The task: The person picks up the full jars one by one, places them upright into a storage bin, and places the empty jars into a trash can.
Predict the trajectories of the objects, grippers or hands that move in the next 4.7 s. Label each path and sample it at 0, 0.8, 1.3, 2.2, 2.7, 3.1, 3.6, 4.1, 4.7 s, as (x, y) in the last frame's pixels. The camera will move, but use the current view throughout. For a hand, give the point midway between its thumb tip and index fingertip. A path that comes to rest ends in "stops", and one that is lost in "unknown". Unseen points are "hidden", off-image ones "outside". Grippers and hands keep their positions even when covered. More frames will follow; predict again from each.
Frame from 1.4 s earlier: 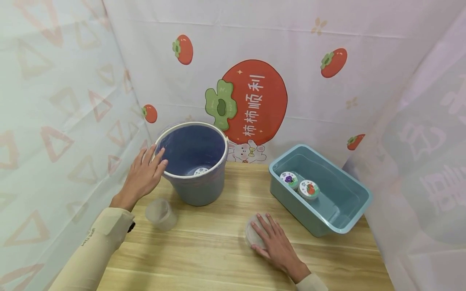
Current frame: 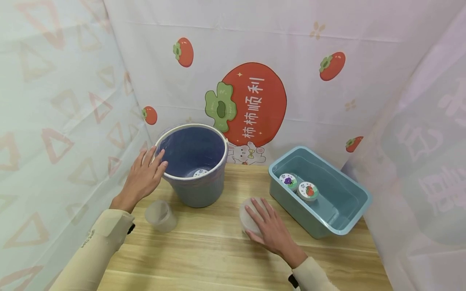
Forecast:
empty translucent plastic jar: (252, 216) (243, 188) (232, 166) (200, 146) (196, 168) stops
right hand: (246, 220) (239, 193) (228, 169) (194, 147) (185, 150) (191, 152) (194, 161) stops

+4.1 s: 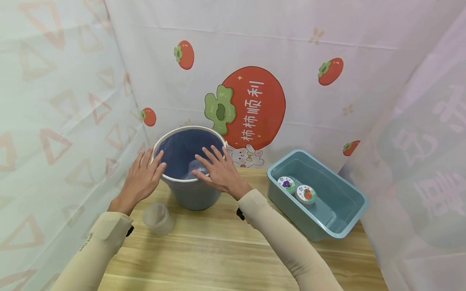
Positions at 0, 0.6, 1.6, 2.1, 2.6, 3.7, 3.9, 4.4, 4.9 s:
empty translucent plastic jar: (158, 218) (158, 218) (158, 218) (161, 219) (160, 219) (131, 191) (126, 175) (137, 143) (161, 144)
left hand: (162, 158) (149, 166) (161, 204) (162, 209) (160, 208) (131, 175) (128, 161) (139, 132) (164, 128)

